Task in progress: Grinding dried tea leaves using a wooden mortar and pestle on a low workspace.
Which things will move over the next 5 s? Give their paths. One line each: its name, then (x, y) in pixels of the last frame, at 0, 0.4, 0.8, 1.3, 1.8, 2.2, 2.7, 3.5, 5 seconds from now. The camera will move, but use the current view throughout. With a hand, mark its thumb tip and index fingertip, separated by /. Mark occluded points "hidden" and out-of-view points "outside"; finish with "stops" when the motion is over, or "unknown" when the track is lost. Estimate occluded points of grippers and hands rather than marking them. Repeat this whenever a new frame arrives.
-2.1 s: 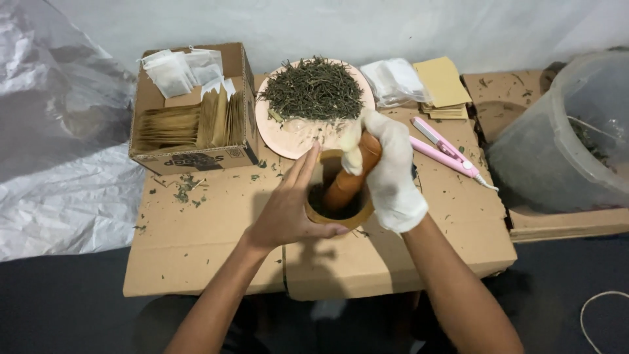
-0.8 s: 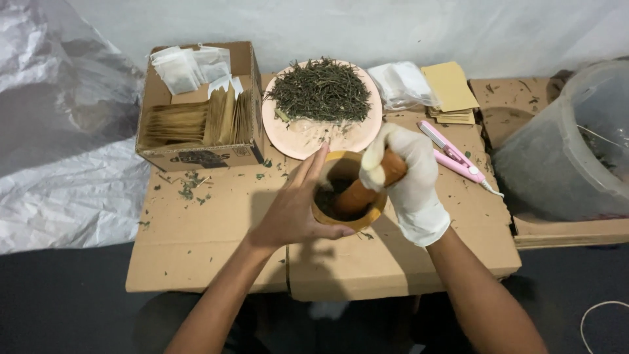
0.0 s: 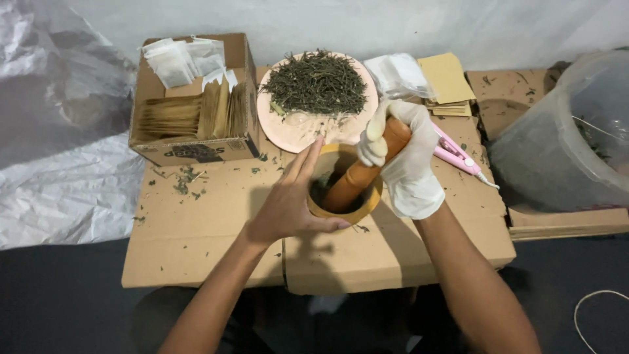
wooden pestle: (366, 167) (356, 153) (374, 164) (348, 157) (337, 165) (366, 177) (348, 172) (366, 169) (357, 168)
right hand: (395, 101)/(371, 128) (399, 89)/(360, 114) (392, 97)/(365, 132) (350, 107)/(332, 134) (345, 115)/(327, 147) (350, 117)/(333, 141) (362, 131)/(344, 151) (377, 105)/(356, 135) (367, 103)/(344, 134)

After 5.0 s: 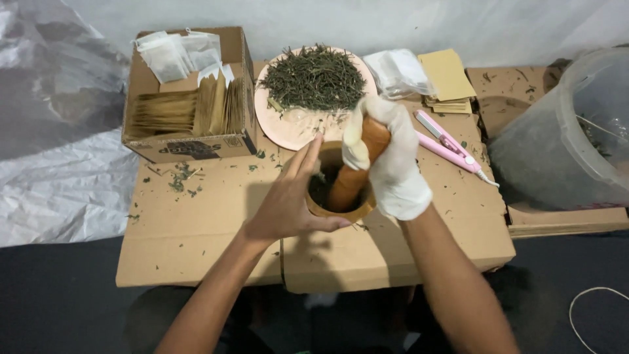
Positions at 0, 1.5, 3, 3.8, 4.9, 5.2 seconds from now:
wooden pestle: (358, 165) (355, 155) (340, 164) (370, 174) (353, 186) (363, 175)
right hand: (368, 98)/(345, 130) (368, 89)/(356, 120) (337, 115)/(330, 150) (389, 129)/(371, 163) (385, 103)/(346, 125) (385, 98)/(347, 125)

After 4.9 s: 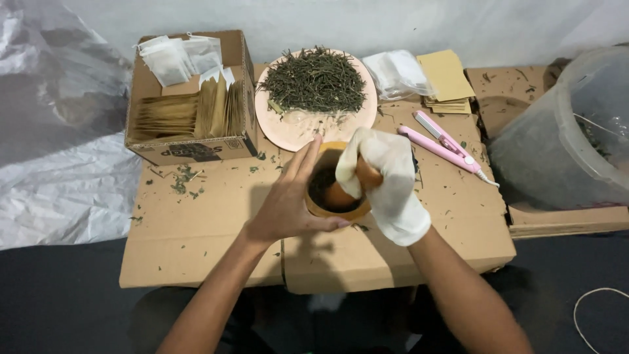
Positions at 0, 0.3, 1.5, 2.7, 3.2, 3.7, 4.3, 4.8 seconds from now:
wooden pestle: (353, 185) (362, 174) (361, 160) (367, 161) (358, 167) (354, 173) (356, 170) (357, 159)
right hand: (383, 102)/(345, 124) (383, 97)/(346, 125) (385, 109)/(360, 133) (389, 103)/(355, 131) (377, 94)/(343, 121) (383, 85)/(348, 122) (369, 87)/(338, 122) (367, 82)/(345, 128)

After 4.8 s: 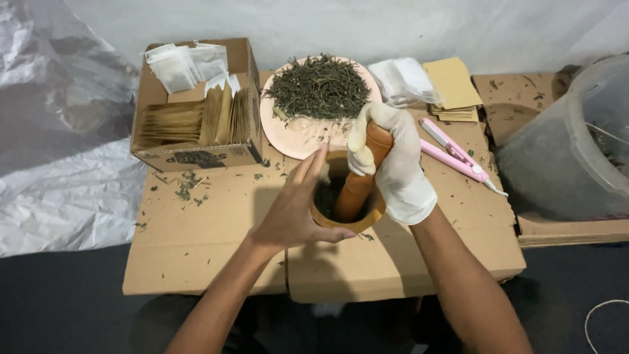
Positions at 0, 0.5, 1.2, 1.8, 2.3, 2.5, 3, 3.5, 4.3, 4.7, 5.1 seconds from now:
wooden pestle: (363, 173) (351, 174) (358, 178) (363, 168) (366, 159) (361, 170) (356, 181) (372, 180) (362, 184) (369, 166) (363, 172)
right hand: (374, 97)/(351, 141) (329, 122)/(327, 147) (383, 114)/(354, 149) (375, 131)/(356, 146) (402, 103)/(365, 129) (399, 110)/(366, 135) (345, 132)/(341, 168) (390, 133)/(362, 155) (387, 118)/(350, 146) (371, 101)/(343, 135) (389, 101)/(358, 133)

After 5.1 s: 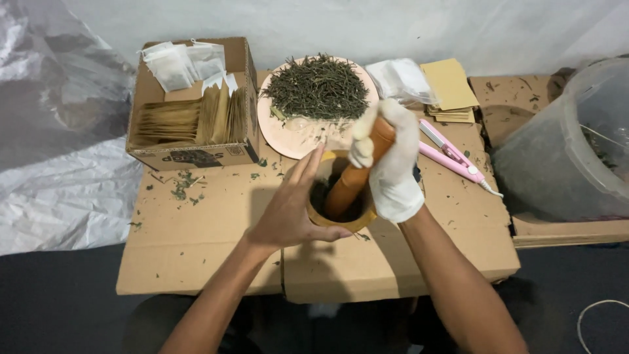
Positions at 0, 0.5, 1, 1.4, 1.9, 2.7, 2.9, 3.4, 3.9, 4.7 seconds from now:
wooden pestle: (359, 169) (353, 171) (349, 172) (368, 168) (364, 178) (353, 172) (354, 169) (355, 182) (368, 183) (355, 160)
right hand: (385, 98)/(354, 129) (374, 109)/(344, 134) (393, 122)/(354, 139) (389, 113)/(359, 144) (369, 118)/(352, 155) (377, 119)/(370, 155) (367, 120)/(367, 158) (341, 132)/(332, 158) (380, 130)/(354, 155) (375, 106)/(346, 128)

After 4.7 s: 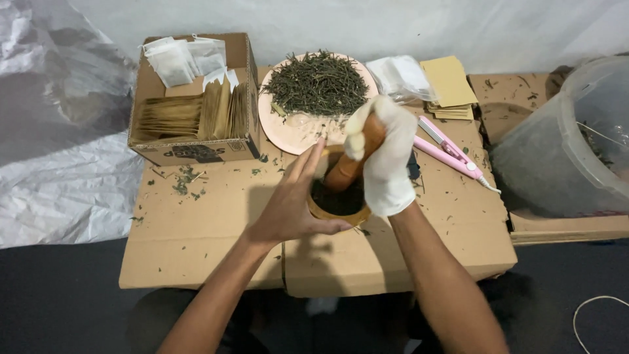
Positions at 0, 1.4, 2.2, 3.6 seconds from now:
wooden pestle: (355, 154) (354, 162) (362, 158) (345, 170)
right hand: (375, 100)/(346, 122) (378, 101)/(347, 128) (402, 93)/(375, 117) (355, 119)/(337, 151)

